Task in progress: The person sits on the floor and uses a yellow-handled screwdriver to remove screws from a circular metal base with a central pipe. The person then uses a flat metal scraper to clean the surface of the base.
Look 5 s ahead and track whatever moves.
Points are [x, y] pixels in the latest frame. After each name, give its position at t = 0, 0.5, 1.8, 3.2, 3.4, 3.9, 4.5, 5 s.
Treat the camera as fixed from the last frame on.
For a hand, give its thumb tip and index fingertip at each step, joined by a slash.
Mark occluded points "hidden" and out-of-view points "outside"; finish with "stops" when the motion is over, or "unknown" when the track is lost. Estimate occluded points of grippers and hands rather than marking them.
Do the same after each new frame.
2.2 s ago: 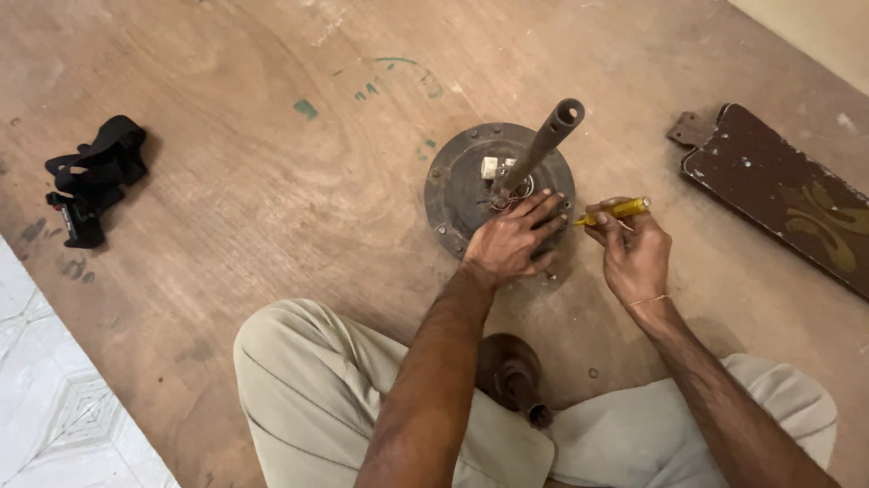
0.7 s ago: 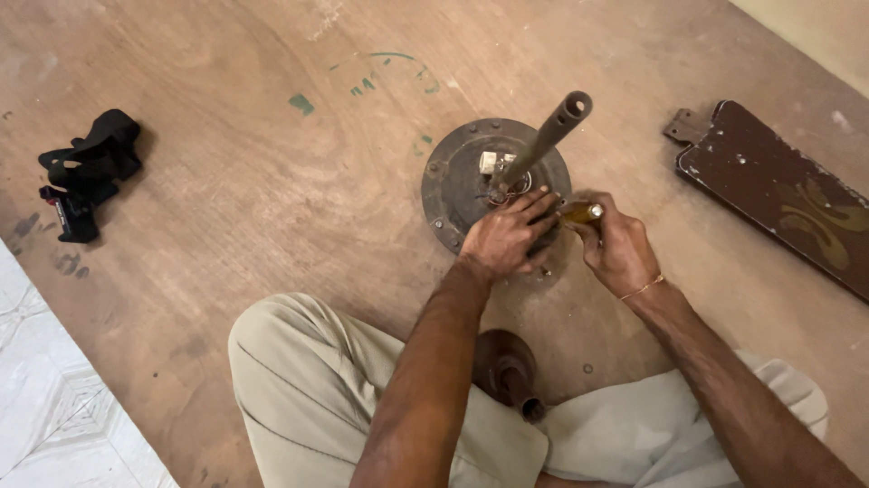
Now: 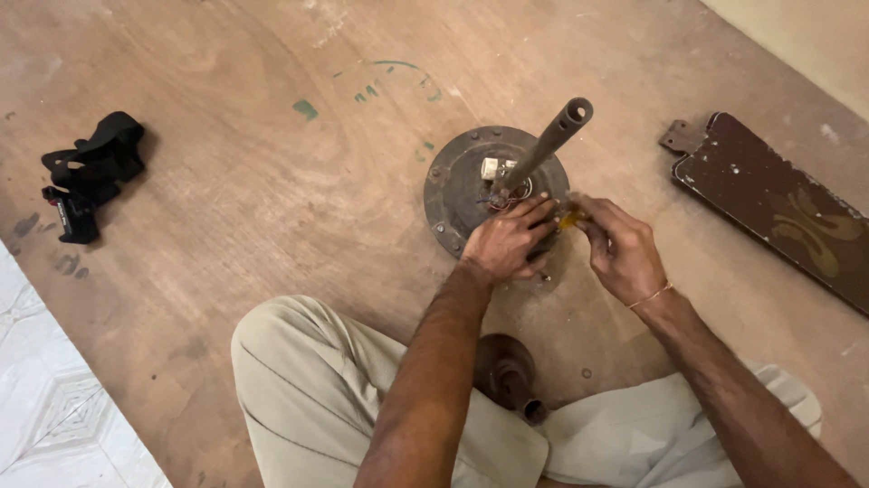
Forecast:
right hand: [584, 221]/[573, 194] [592, 217]/[587, 196] [583, 228]/[577, 208] [581, 223]/[578, 202] [591, 226]/[584, 202] [577, 227]/[571, 210] [589, 219]/[596, 200] [579, 219]/[584, 203]

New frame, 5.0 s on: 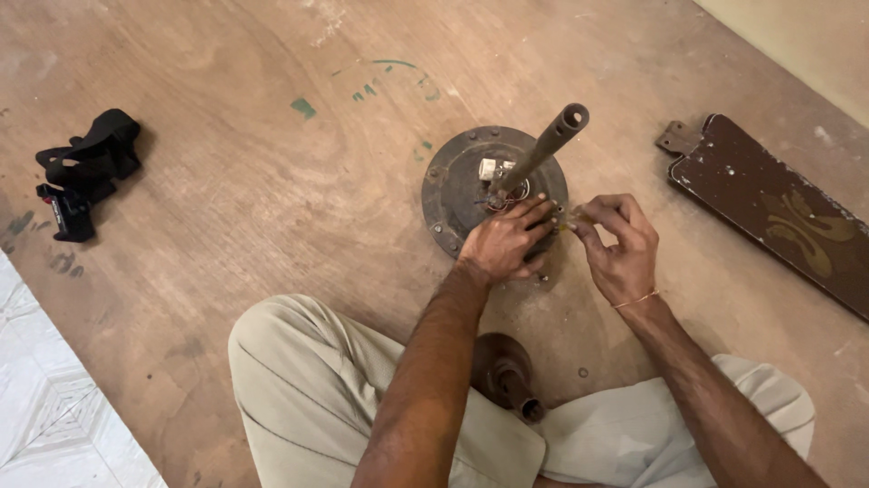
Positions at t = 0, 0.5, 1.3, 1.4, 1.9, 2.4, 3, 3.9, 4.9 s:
yellow-handled screwdriver: [570, 221] [590, 219] hidden hidden hidden hidden hidden hidden hidden
right hand: [575, 220]/[580, 204] [605, 201]/[594, 174] [565, 239]/[561, 220] [561, 230]/[569, 219] [563, 234]/[563, 215] [561, 240]/[553, 221] [564, 234]/[552, 223] [560, 233]/[550, 223] [554, 235]/[556, 224]

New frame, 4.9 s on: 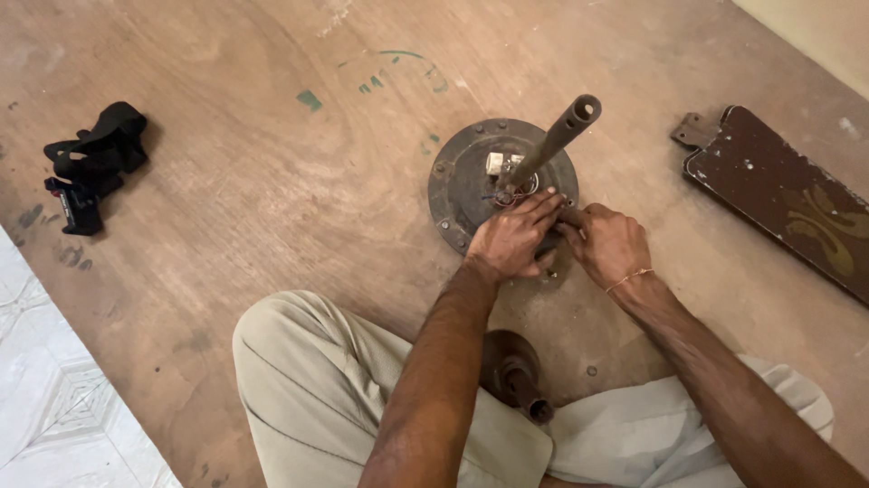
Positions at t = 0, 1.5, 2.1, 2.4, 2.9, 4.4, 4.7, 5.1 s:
yellow-handled screwdriver: hidden [616, 297] [595, 282] [593, 284] [585, 280] hidden hidden hidden
brown metal fan blade: [787, 201] [787, 201] [787, 201] [787, 201] [787, 201] [790, 214] [813, 233] [835, 259]
small metal screw: hidden [579, 251] [565, 283] [562, 285] [556, 287] [547, 285] stops
right hand: [566, 230]/[567, 219] [585, 254]/[580, 247] [574, 284]/[571, 271] [571, 286]/[569, 275] [566, 287]/[561, 275] [735, 172]/[772, 141] [765, 170]/[773, 146] [748, 157]/[729, 124]

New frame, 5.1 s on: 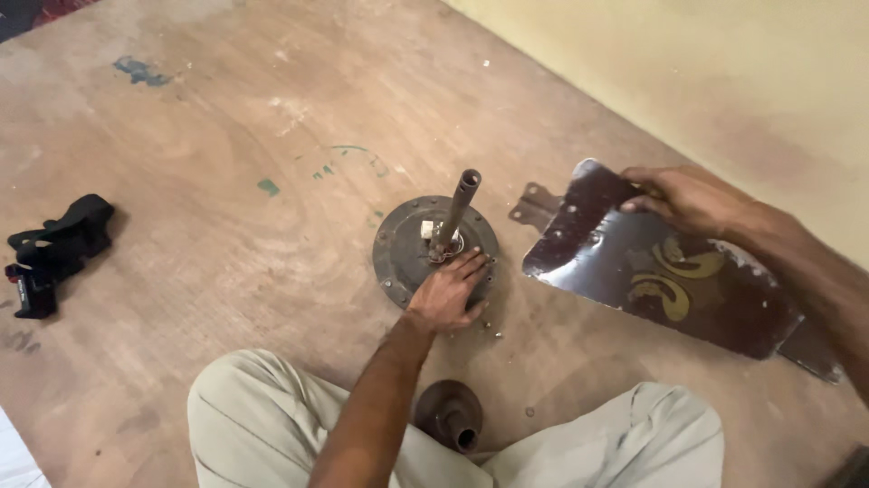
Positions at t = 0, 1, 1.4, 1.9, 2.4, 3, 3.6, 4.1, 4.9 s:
brown metal fan blade: [672, 271] [701, 314] [712, 278] [747, 278] [770, 296] [674, 278] [656, 274] [649, 270] [647, 270]
left hand: [484, 305]/[486, 264] [531, 271]/[537, 272] [518, 249]/[504, 244] [528, 272]/[535, 258] [535, 273]/[544, 272] [476, 260]/[477, 239] [489, 276]/[503, 251] [494, 283]/[500, 253] [498, 283]/[498, 253]
right hand: [628, 206]/[614, 183] [626, 246]/[629, 204] [662, 258]/[662, 238] [618, 334]/[613, 257] [605, 209]/[621, 200] [574, 229]/[581, 228] [562, 238]/[570, 243] stops

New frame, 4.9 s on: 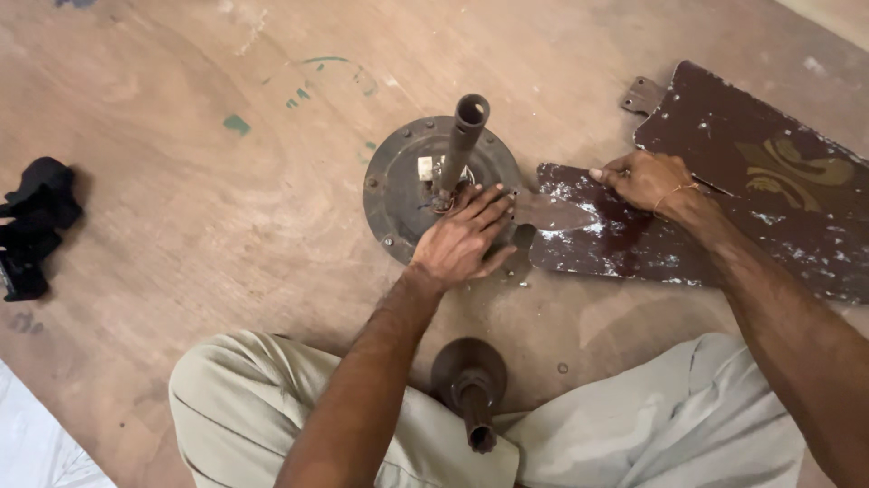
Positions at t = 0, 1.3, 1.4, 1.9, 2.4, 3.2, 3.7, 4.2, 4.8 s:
yellow-handled screwdriver: hidden hidden [615, 280] [589, 287] [593, 259] [573, 261] [567, 266] [559, 270] [548, 287]
small metal screw: [509, 272] [509, 272] [513, 267] [539, 234] [573, 189] [564, 221] [563, 224] [552, 208] [548, 214]
right hand: [596, 176]/[605, 175] [548, 263]/[540, 246] [537, 276]/[526, 262] [521, 284]/[522, 283] [573, 198]/[555, 187] [569, 227]/[564, 214] [564, 228]/[557, 211] [552, 211]/[538, 198] [556, 212]/[541, 212]

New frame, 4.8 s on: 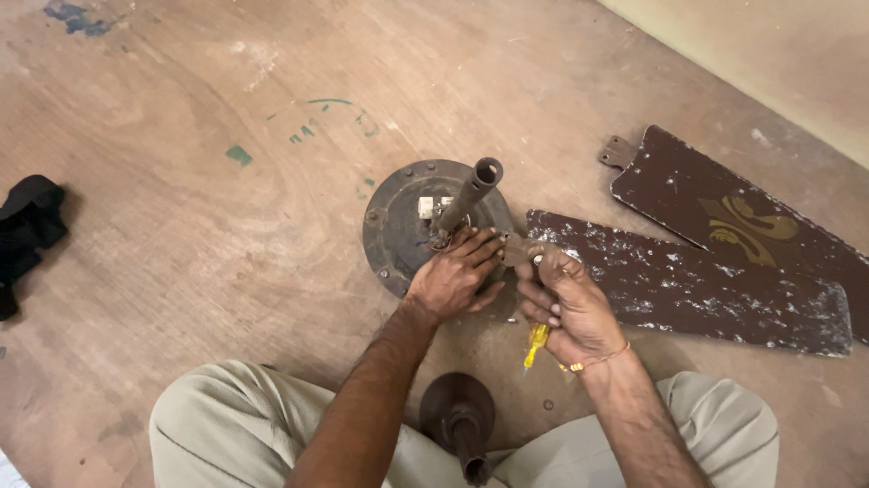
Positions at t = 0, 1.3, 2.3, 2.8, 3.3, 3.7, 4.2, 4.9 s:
yellow-handled screwdriver: [540, 329] [546, 329] [602, 306] [606, 265] [598, 259] [593, 255] [597, 237] [600, 240]
small metal screw: [536, 259] [542, 249] [540, 272] [559, 235] [509, 235] [507, 235] hidden hidden
right hand: [548, 259]/[534, 259] [559, 248]/[543, 242] [546, 277]/[558, 255] [562, 236]/[563, 221] [530, 239]/[520, 226] [518, 245]/[512, 229] [518, 251]/[512, 231] [520, 243]/[530, 235]

